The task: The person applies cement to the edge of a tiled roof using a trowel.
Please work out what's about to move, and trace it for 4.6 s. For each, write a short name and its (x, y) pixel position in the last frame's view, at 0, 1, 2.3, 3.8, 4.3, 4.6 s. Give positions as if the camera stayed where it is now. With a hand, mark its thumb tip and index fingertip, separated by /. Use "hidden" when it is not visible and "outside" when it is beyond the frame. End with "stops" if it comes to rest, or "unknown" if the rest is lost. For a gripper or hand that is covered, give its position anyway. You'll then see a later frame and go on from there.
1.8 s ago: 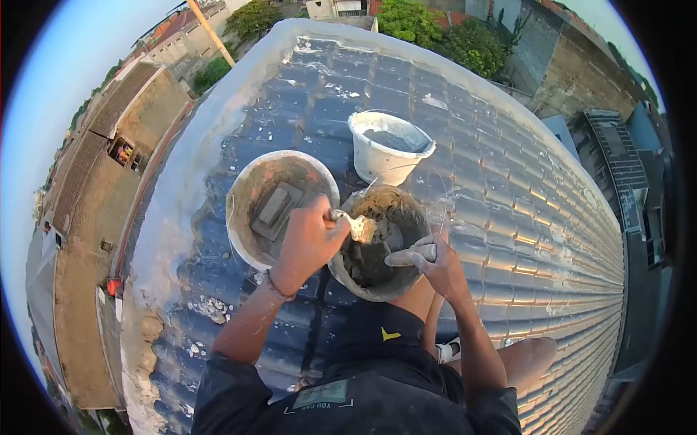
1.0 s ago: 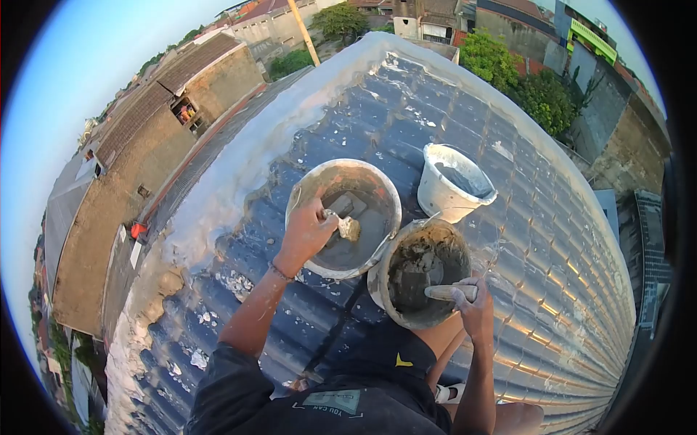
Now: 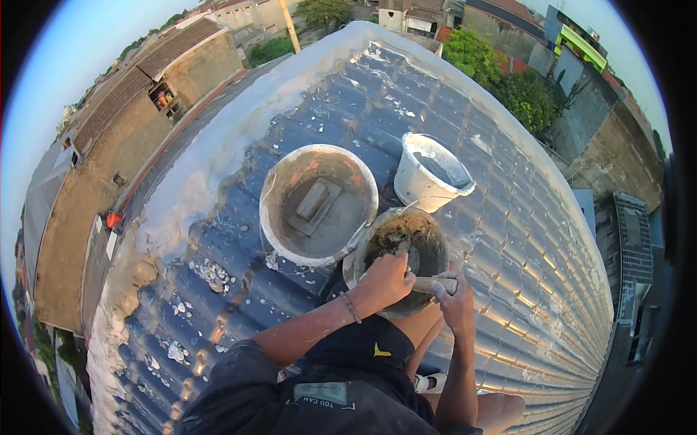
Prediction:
paintbrush with white handle: (402, 252) (317, 208) (307, 218) (333, 206) (334, 217) (337, 223)
cement trowel with pale handle: (424, 284) (410, 282) (410, 283) (413, 272) (415, 255) (434, 264)
left hand: (411, 272)/(399, 266) (299, 194)/(289, 199) (309, 220)/(296, 215) (324, 209)/(311, 214) (337, 238)/(335, 224) (419, 215)/(421, 195)
right hand: (433, 284)/(438, 280) (434, 282)/(441, 279) (432, 284)/(439, 279) (425, 260)/(427, 261) (402, 244)/(409, 252) (444, 244)/(444, 253)

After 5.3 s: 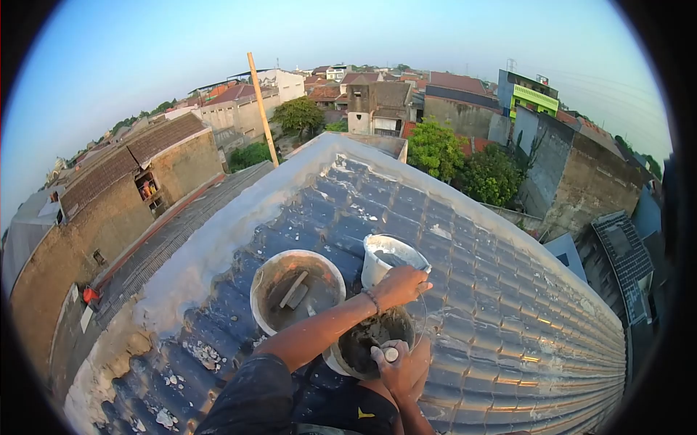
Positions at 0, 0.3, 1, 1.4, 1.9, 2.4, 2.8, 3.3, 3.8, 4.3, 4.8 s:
cement trowel with pale handle: (382, 350) (390, 350) (497, 400) (487, 417) (478, 414) (460, 411) (460, 413) (456, 413) (457, 416) (475, 399) (474, 385)
dark bucket of cement: (372, 338) (379, 339) (479, 397) (473, 414) (455, 408) (450, 410) (446, 409) (451, 403) (448, 412) (449, 408) (444, 412)
left hand: (426, 288)/(418, 281) (429, 283)/(428, 272) (536, 343)/(547, 329) (513, 396)/(514, 393) (496, 397)/(497, 391) (482, 394)/(479, 391) (469, 392)/(463, 388) (483, 365)/(471, 367) (475, 359)/(459, 366) (472, 357)/(468, 359) (470, 359)/(469, 360)
right hand: (374, 351)/(386, 351) (379, 352)/(396, 351) (499, 390)/(505, 388) (485, 410)/(501, 406) (466, 412)/(480, 405) (454, 416)/(464, 409) (450, 411)/(461, 409) (445, 418)/(456, 414) (449, 421)/(459, 412) (481, 394)/(476, 400) (471, 379)/(472, 384)

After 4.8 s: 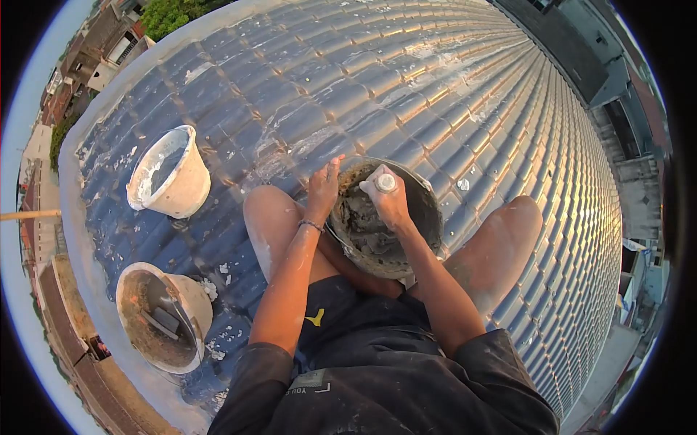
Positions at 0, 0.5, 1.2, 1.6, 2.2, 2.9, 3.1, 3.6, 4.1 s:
cement trowel with pale handle: (374, 186) (367, 247) (382, 186) (364, 223) (395, 207) (361, 229) (384, 230) (368, 195) (346, 222)
left hand: (336, 158)/(340, 156) (331, 160)/(337, 156) (333, 164)/(338, 163) (329, 167)/(336, 163) (321, 175)/(328, 172) (316, 181)/(324, 179) (316, 180)/(324, 176) (317, 180)/(326, 180) (314, 185)/(322, 185)
right hand: (362, 183)/(371, 187) (356, 263)/(362, 256) (369, 172)/(375, 177) (351, 236)/(360, 231) (404, 187)/(406, 199) (350, 252)/(358, 243) (374, 236)/(386, 236) (355, 184)/(363, 192) (334, 231)/(340, 224)

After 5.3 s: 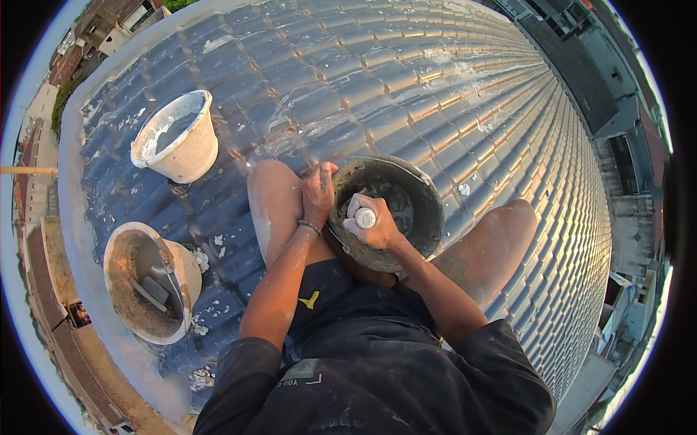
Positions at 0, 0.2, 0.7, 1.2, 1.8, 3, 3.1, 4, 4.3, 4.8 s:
cement trowel with pale handle: (364, 212) (367, 223) (382, 227) (407, 192) (379, 200) (383, 163) (378, 165) (407, 196) (404, 180) (387, 174)
dark bucket of cement: (386, 213) (385, 214) (385, 214) (383, 212) (389, 208) (385, 198) stops
right hand: (347, 222)/(356, 217) (353, 236)/(361, 230) (375, 239)/(382, 235) (419, 170)/(419, 181) (369, 208)/(378, 203) (373, 154)/(383, 156) (367, 160)/(378, 160) (416, 169)/(419, 180) (428, 160)/(419, 166) (374, 157)/(380, 167)

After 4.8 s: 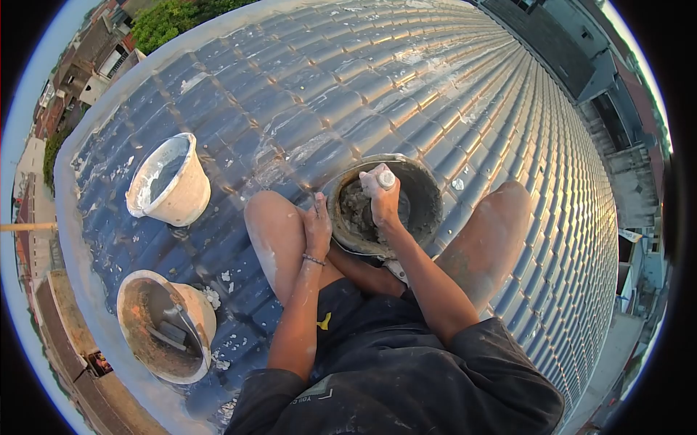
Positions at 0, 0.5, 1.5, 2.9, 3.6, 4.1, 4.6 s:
cement trowel with pale handle: (377, 187) (364, 219) (358, 221) (402, 182) (412, 215) (408, 243) (411, 217)
dark bucket of cement: (384, 208) (382, 212) (384, 212) (385, 209) (378, 211) (386, 226) (386, 224)
left hand: (319, 194)/(325, 199) (316, 196)/(324, 200) (319, 195)/(327, 205) (331, 211)/(325, 209) (318, 182)/(324, 200) (367, 179)/(351, 187) (361, 175)/(351, 183)
right hand: (361, 173)/(368, 181) (353, 235)/(360, 228) (345, 230)/(353, 223) (404, 156)/(402, 161) (437, 200)/(425, 201) (428, 240)/(419, 239) (421, 214)/(422, 212)

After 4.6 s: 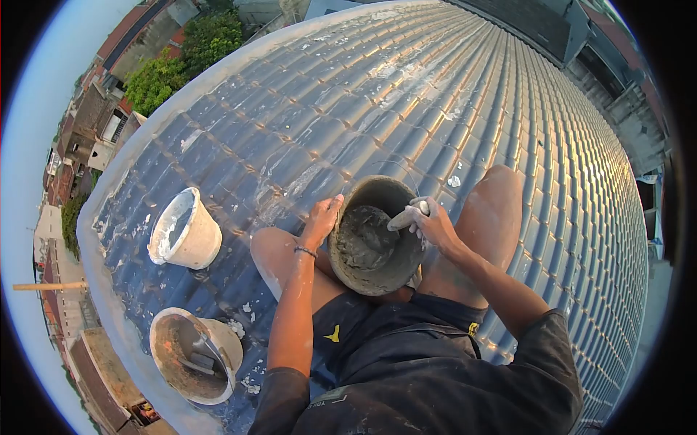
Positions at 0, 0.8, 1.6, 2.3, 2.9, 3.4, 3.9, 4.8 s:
cement trowel with pale handle: (396, 223) (395, 202) (384, 193) (380, 198) (375, 218) (400, 211) (392, 204) (396, 214)
right hand: (403, 219)/(408, 216) (405, 172)/(407, 183) (389, 169)/(389, 178) (380, 181)/(384, 191) (359, 226)/(369, 224) (411, 176)/(409, 188) (411, 177)/(402, 190) (395, 193)/(397, 200)

